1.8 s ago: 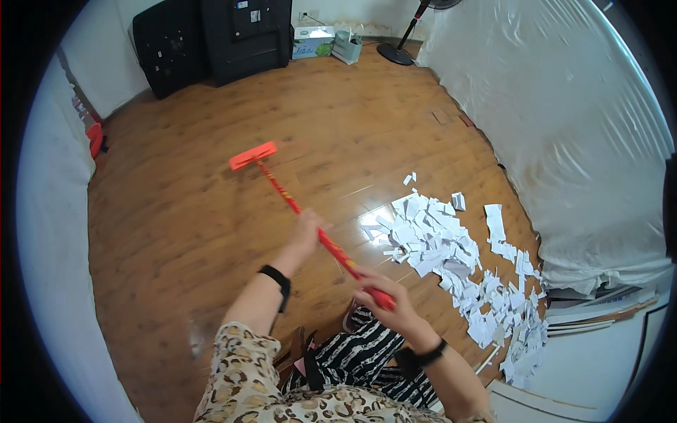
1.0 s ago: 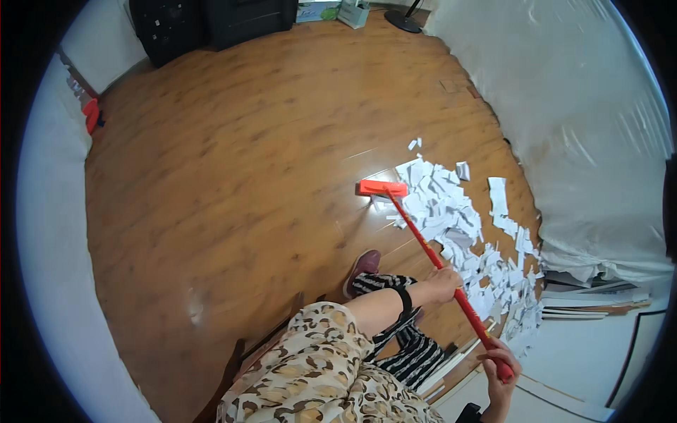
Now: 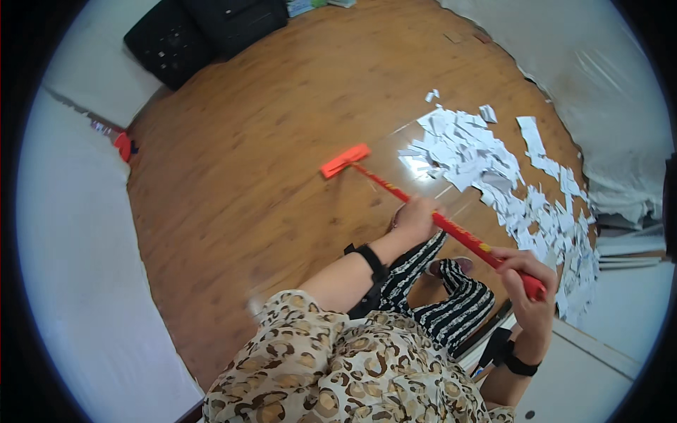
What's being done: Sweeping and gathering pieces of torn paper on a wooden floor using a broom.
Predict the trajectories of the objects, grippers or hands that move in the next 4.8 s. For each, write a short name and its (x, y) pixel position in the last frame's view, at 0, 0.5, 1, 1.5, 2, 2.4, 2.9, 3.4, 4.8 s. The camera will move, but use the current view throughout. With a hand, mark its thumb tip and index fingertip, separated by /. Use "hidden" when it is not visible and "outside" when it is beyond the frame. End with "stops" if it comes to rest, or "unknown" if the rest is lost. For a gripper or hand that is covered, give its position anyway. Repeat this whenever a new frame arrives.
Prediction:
red long-handled broom: (402, 196) (414, 192) (352, 192) (462, 194) (466, 207) (515, 256) (486, 251) (519, 288) (534, 292)
pile of torn white paper: (471, 153) (471, 153) (471, 153) (486, 154) (507, 168) (538, 190) (572, 230) (561, 220) (523, 192)
left hand: (442, 213)/(434, 218) (441, 215)/(433, 217) (384, 206)/(377, 212) (475, 228)/(465, 227) (465, 241)/(455, 235) (504, 291)/(497, 283) (471, 269)/(459, 265) (499, 313)/(492, 305) (511, 315)/(506, 307)
right hand: (504, 269)/(500, 272) (476, 305)/(483, 304) (435, 265)/(435, 264) (507, 305)/(511, 312) (491, 307)/(491, 307) (511, 359)/(515, 367) (496, 347)/(498, 352) (506, 382)/(508, 391) (507, 382)/(514, 391)

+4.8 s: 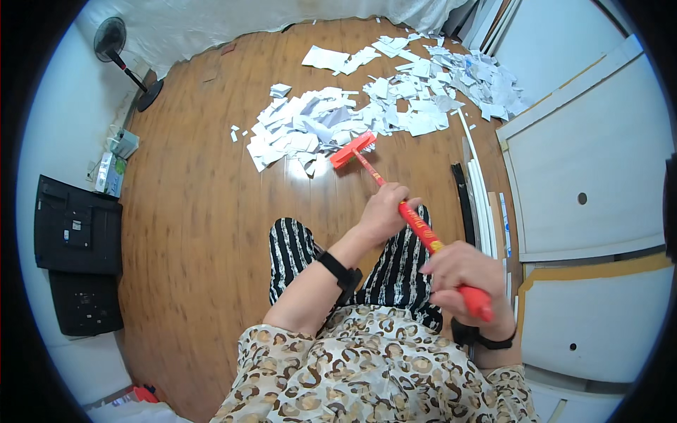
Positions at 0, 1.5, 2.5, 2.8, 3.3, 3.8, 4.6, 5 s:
red long-handled broom: (382, 183) (328, 201) (404, 218) (423, 251) (426, 239) (451, 285) (487, 268) (480, 233)
pile of torn white paper: (309, 127) (262, 138) (311, 123) stops
left hand: (417, 206)/(404, 206) (377, 213)/(367, 216) (463, 248)/(451, 246) (479, 294)/(467, 291) (454, 271)/(446, 270) (480, 332)/(468, 326) (490, 303)/(484, 297) (467, 266)/(468, 258)
right hand: (425, 296)/(449, 293) (383, 300)/(395, 296) (492, 329)/(498, 334) (510, 379)/(518, 376) (466, 343)/(473, 348) (501, 401)/(500, 407) (503, 371)/(505, 376) (483, 324)/(486, 330)

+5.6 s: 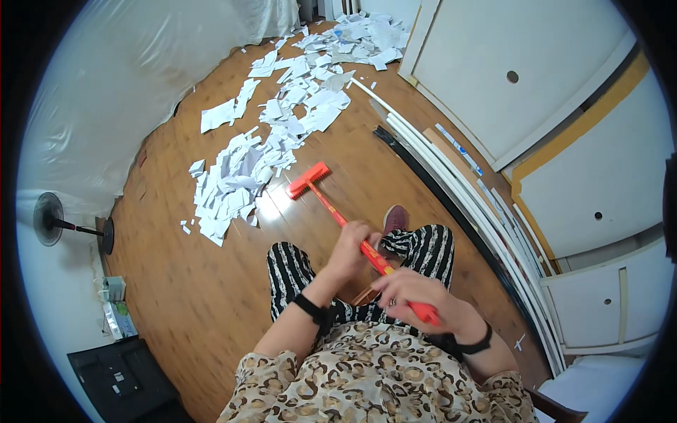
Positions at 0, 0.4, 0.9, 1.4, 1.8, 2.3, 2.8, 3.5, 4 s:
red long-handled broom: (343, 222) (327, 218) (338, 199) (339, 251) (320, 246) (206, 251) (163, 255) (209, 242) (238, 235)
pile of torn white paper: (239, 174) (239, 174) (239, 174) (239, 174) (239, 174) (239, 174) (239, 174) (228, 187) (237, 179)
left hand: (376, 242)/(370, 239) (368, 233)/(360, 227) (373, 219)/(364, 216) (396, 252)/(381, 253) (376, 239)/(367, 240) (255, 225)/(254, 232) (193, 243)/(185, 243) (256, 218)/(254, 223) (285, 218)/(280, 223)
right hand: (386, 314)/(398, 309) (352, 314)/(367, 305) (359, 288)/(371, 285) (378, 319)/(390, 321) (361, 318)/(368, 319) (255, 315)/(255, 311) (191, 279)/(188, 274) (250, 253)/(253, 253) (303, 243)/(306, 244)

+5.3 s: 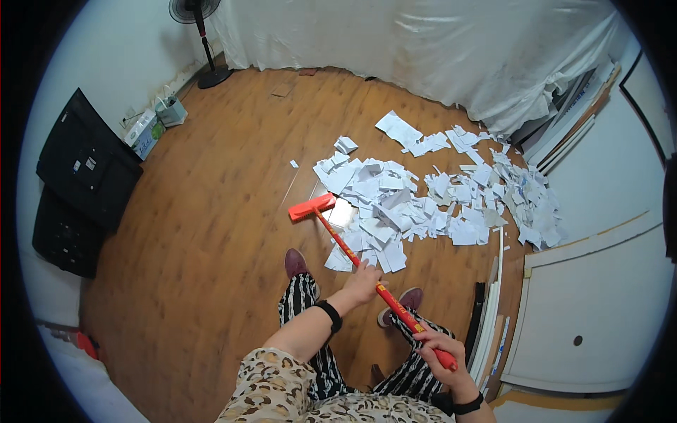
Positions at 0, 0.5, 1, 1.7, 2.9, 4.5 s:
red long-handled broom: (352, 258) (335, 234) (308, 188) (382, 278) (454, 339) (379, 314)
pile of torn white paper: (372, 203) (378, 202) (378, 202) (382, 208) (401, 212) (385, 201)
left hand: (385, 284)/(375, 279) (355, 259)/(348, 254) (319, 218)/(314, 213) (404, 294)/(395, 293) (466, 356)/(464, 349) (405, 324)/(398, 324)
right hand: (421, 349)/(421, 350) (390, 344)/(394, 341) (335, 262)/(339, 261) (443, 374)/(446, 373) outside (398, 398)/(404, 399)

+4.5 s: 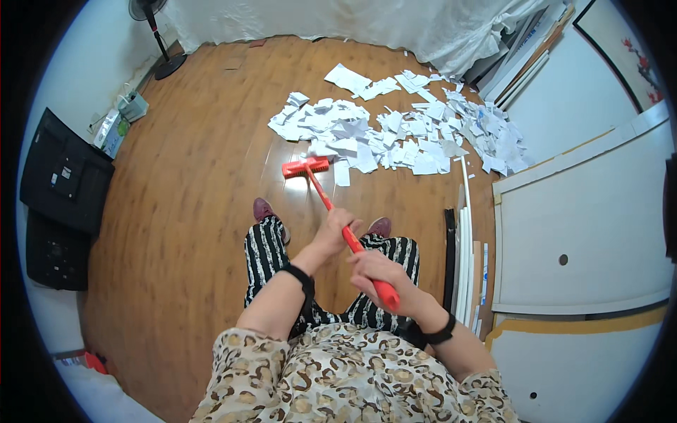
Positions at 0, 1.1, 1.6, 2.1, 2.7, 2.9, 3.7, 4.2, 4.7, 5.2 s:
red long-handled broom: (329, 206) (368, 222) (386, 217) (401, 214) (403, 219) (401, 224) (409, 222) (406, 220) (408, 233) (433, 269)
left hand: (364, 227)/(357, 228) (408, 243)/(397, 243) (416, 242)/(408, 240) (421, 252)/(423, 235) (424, 258)/(419, 246) (423, 260)/(418, 249) (419, 260)/(413, 251) (407, 254)/(402, 248) (396, 262)/(397, 256) (345, 235)/(342, 222)
right hand: (357, 282)/(363, 283) (397, 290)/(410, 291) (400, 272)/(408, 278) (396, 271)/(407, 272) (399, 281)/(411, 281) (401, 286)/(413, 287) (390, 290)/(403, 285) (374, 291)/(386, 283) (374, 306)/(388, 298) (402, 300)/(414, 302)

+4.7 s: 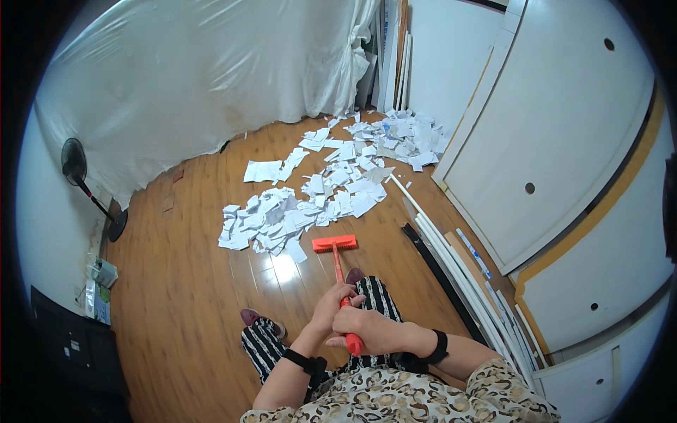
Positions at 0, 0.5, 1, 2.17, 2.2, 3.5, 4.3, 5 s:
red long-handled broom: (340, 277) (364, 294) (373, 241) (328, 167) (326, 165) (322, 93) (365, 127) (346, 150)
pile of torn white paper: (273, 219) (273, 219) (273, 219) (273, 219) (273, 219) (273, 219) (273, 219) (261, 125)
left hand: (355, 302)/(353, 297) (303, 305)/(296, 296) (268, 385)/(266, 386) (331, 386)/(334, 391) (329, 384)/(332, 389) (216, 205)/(214, 209) (409, 177)/(398, 181) (390, 193)/(372, 199)
right hand: (331, 347)/(342, 336) (354, 331)/(367, 327) (392, 251)/(390, 257) (342, 60)/(349, 67) (341, 58)/(348, 65) (375, 34)/(388, 47) (439, 128)/(453, 124) (396, 148)/(411, 153)

